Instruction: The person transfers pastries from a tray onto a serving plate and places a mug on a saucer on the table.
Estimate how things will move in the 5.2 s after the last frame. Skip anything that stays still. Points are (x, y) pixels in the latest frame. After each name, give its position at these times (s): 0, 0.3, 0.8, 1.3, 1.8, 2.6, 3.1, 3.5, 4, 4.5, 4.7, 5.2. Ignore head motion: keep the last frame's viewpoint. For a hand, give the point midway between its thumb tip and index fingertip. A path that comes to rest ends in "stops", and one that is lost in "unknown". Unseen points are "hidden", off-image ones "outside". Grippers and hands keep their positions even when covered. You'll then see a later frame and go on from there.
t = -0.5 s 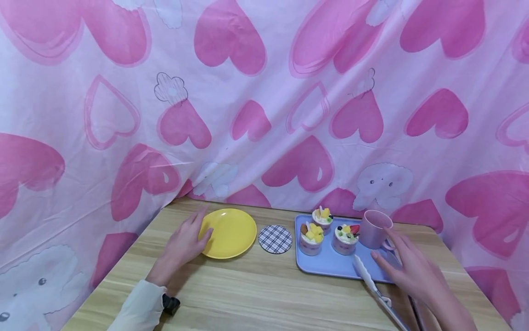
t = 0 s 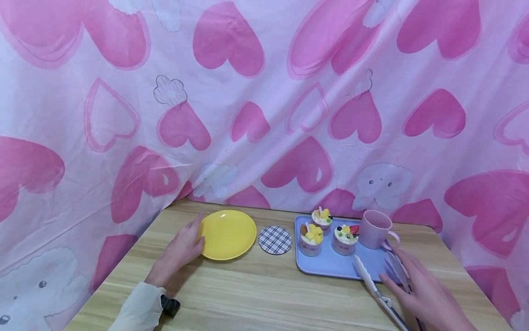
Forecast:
metal tongs with white tips: (390, 295) (390, 295) (390, 295) (394, 295) (394, 295) (390, 289) (389, 284) (386, 279) (381, 273) (373, 265) stops
right hand: (388, 263) (394, 272) (402, 297) (404, 306) (407, 312) (401, 307) (401, 297) (397, 289) (393, 283) (387, 273) stops

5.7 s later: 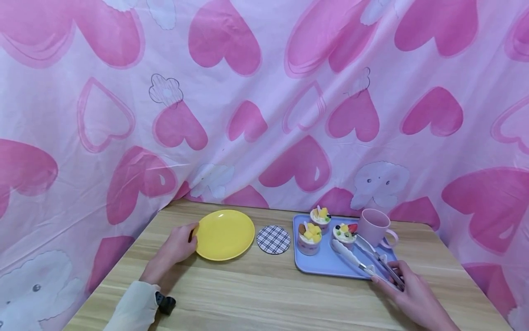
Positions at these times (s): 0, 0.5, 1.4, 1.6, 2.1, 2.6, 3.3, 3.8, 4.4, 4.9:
metal tongs with white tips: (373, 262) (373, 262) (371, 256) (370, 254) (366, 249) (354, 238) (330, 232) (312, 230) (296, 237) (286, 238)
cupcake with strawberry and blueberry topping: (345, 236) (344, 236) (342, 228) (340, 226) (337, 220) (326, 210) (301, 205) (286, 205) (270, 213) (260, 215)
right hand: (383, 272) (384, 271) (382, 264) (381, 262) (379, 257) (364, 248) (338, 240) (321, 238) (304, 245) (294, 246)

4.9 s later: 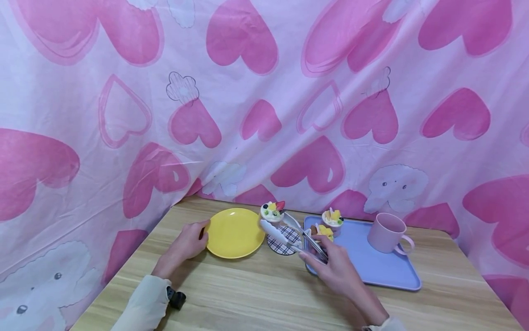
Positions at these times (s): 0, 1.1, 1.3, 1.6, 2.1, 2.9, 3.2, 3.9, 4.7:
metal tongs with white tips: (297, 239) (281, 239) (279, 239) (277, 238) (273, 237) (262, 235) (259, 234) (258, 232) (262, 229)
cupcake with strawberry and blueberry topping: (271, 215) (259, 217) (257, 217) (255, 216) (252, 215) (243, 215) (241, 214) stops
right hand: (305, 248) (290, 246) (288, 246) (285, 244) (281, 244) (269, 241) (265, 240) (264, 239) (266, 235)

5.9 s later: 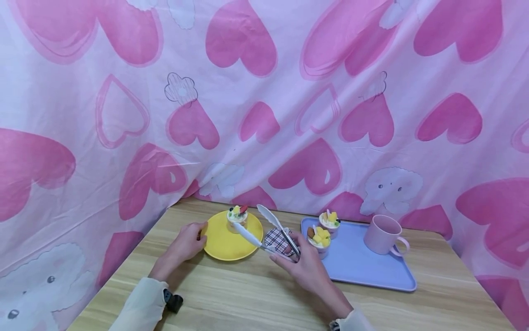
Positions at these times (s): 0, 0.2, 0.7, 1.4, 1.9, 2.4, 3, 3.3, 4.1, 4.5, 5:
metal tongs with white tips: (272, 237) (273, 237) (283, 240) (304, 241) (317, 244) (329, 246) (340, 250) (340, 252) (339, 259) stops
right hand: (278, 247) (280, 247) (291, 249) (311, 253) (325, 256) (337, 257) (348, 259) (349, 261) (348, 267) stops

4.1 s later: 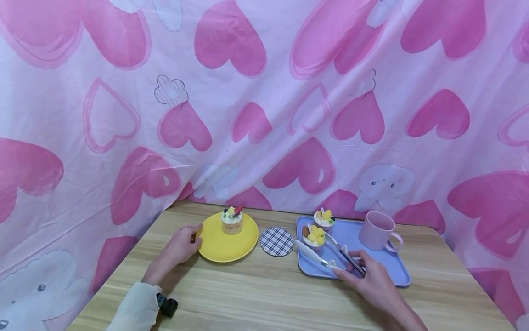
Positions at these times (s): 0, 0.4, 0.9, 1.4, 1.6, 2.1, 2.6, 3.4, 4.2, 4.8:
metal tongs with white tips: (334, 257) (334, 256) (334, 257) (334, 257) (334, 257) (334, 256) (333, 254) (319, 250) (304, 250) (289, 251)
cupcake with yellow fruit and brown biscuit topping: (313, 240) (313, 240) (313, 240) (313, 239) (314, 238) (312, 238) (311, 236) (297, 232) (284, 232) (269, 233)
right hand: (342, 265) (342, 266) (342, 267) (341, 266) (341, 266) (340, 264) (339, 262) (326, 258) (311, 256) (295, 256)

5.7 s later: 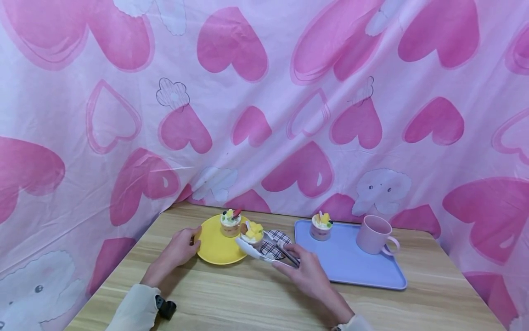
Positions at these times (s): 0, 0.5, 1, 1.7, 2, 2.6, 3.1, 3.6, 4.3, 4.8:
metal tongs with white tips: (271, 251) (260, 250) (253, 251) (258, 254) (260, 254) (256, 257) (263, 259) (272, 261) (291, 254) (308, 247)
cupcake with yellow fruit and brown biscuit topping: (251, 235) (242, 235) (236, 238) (231, 240) (229, 240) (222, 242) stops
right hand: (278, 256) (268, 255) (261, 259) (268, 262) (269, 260) (263, 265) (271, 267) (282, 272) (299, 265) (316, 257)

